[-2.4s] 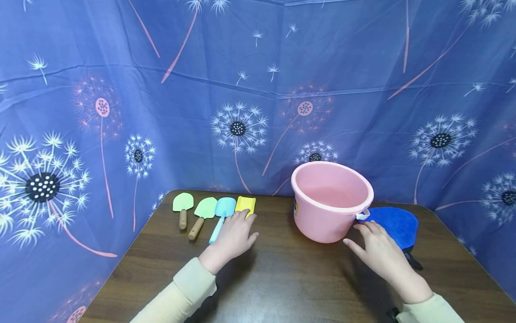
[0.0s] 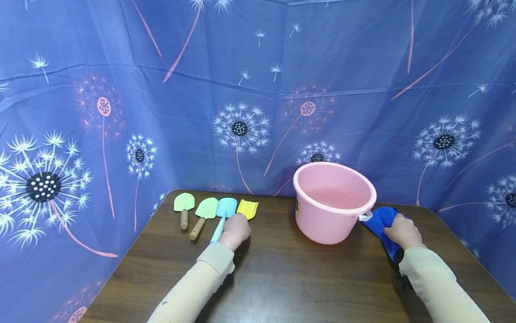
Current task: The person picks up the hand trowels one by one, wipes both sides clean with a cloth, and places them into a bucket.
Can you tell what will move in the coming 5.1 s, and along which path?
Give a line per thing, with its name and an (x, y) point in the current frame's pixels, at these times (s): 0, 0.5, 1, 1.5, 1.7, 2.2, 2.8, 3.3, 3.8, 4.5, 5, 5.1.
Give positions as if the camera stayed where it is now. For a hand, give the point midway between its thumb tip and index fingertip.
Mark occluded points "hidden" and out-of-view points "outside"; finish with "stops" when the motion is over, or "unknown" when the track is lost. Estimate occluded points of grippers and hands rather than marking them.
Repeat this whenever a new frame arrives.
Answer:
yellow plastic trowel: (246, 212) (247, 213) (248, 211) (250, 202) (253, 199) (260, 202) (272, 219) (284, 237) (288, 249) (278, 249) stops
blue cloth with black trim: (385, 228) (393, 224) (399, 215) (409, 200) (413, 190) (414, 178) (373, 186) hidden (318, 233) (306, 246) (302, 249) (303, 249)
left hand: (247, 229) (244, 225) (245, 226) (242, 220) (242, 217) (243, 220) (245, 233) (253, 249) (262, 255) (271, 257) stops
right hand: (401, 227) (412, 222) (420, 211) (430, 195) (434, 185) (432, 172) (391, 180) (361, 203) (345, 224) (324, 243) (319, 246) (319, 246)

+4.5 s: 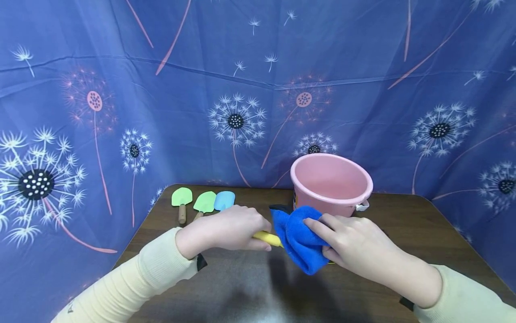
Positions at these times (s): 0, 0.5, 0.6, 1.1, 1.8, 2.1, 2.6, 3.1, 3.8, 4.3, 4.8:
yellow plastic trowel: (277, 241) (275, 243) (275, 243) (278, 250) (272, 242) (268, 238) (261, 234) (263, 231) (275, 237) (282, 241) (273, 236)
blue cloth with black trim: (303, 238) (301, 240) (301, 240) (303, 241) (313, 239) (320, 238) (326, 238) (332, 229) (321, 216) (302, 218) (295, 229)
left hand: (270, 249) (268, 251) (267, 251) (260, 250) (246, 246) (240, 245) (232, 242) (233, 241) (246, 244) (258, 244) (267, 243)
right hand: (321, 234) (317, 237) (317, 237) (319, 240) (333, 238) (340, 237) (348, 235) (352, 228) (343, 213) (324, 216) (317, 228)

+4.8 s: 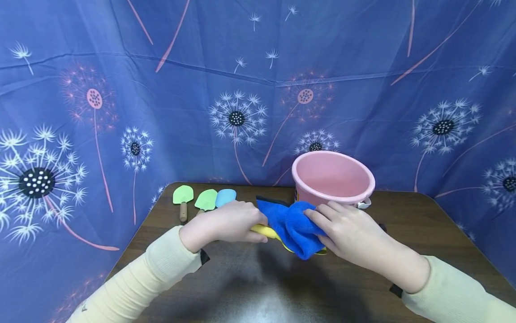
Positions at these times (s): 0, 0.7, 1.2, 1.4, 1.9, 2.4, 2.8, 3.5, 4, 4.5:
yellow plastic trowel: (274, 234) (276, 233) (282, 239) (282, 239) (281, 238) (274, 235) (267, 233) (274, 233) (285, 233) (277, 224)
blue cloth with black trim: (297, 227) (299, 227) (307, 229) (311, 230) (322, 233) (328, 233) (335, 231) (325, 213) (307, 205) (297, 210)
left hand: (268, 241) (268, 240) (261, 241) (259, 242) (253, 243) (245, 242) (239, 241) (246, 240) (261, 237) (270, 231)
right hand: (319, 226) (321, 228) (331, 231) (335, 231) (346, 235) (354, 235) (357, 230) (348, 215) (329, 209) (317, 215)

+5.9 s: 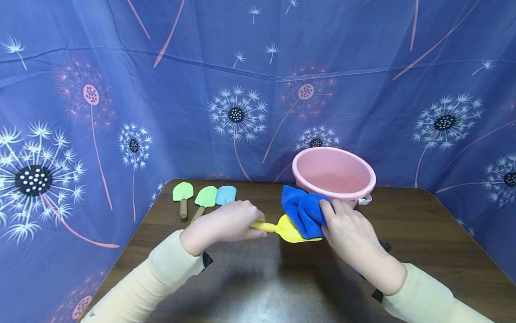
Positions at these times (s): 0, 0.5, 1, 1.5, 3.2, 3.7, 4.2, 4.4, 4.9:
yellow plastic trowel: (288, 230) (278, 229) (272, 225) (269, 206) (305, 205) (306, 212) (306, 217) (303, 219) (298, 223)
blue cloth with black trim: (308, 212) (315, 211) (320, 213) (324, 219) hidden hidden (335, 240) (339, 240) (346, 234)
left hand: (264, 237) (251, 239) (241, 237) (240, 221) (277, 218) (279, 225) (278, 231) (276, 232) (267, 235)
right hand: (330, 216) (338, 218) stops

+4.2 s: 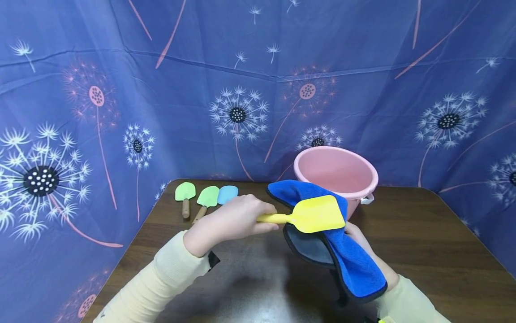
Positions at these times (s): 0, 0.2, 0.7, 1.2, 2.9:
yellow plastic trowel: (307, 216) (304, 218) (299, 222) (288, 225) (298, 212)
blue cloth with black trim: (335, 240) (340, 239) (347, 233) (353, 229) hidden
left hand: (279, 230) (277, 231) (268, 234) (258, 236) (266, 219)
right hand: (338, 228) (343, 227) (354, 228) (365, 229) unknown

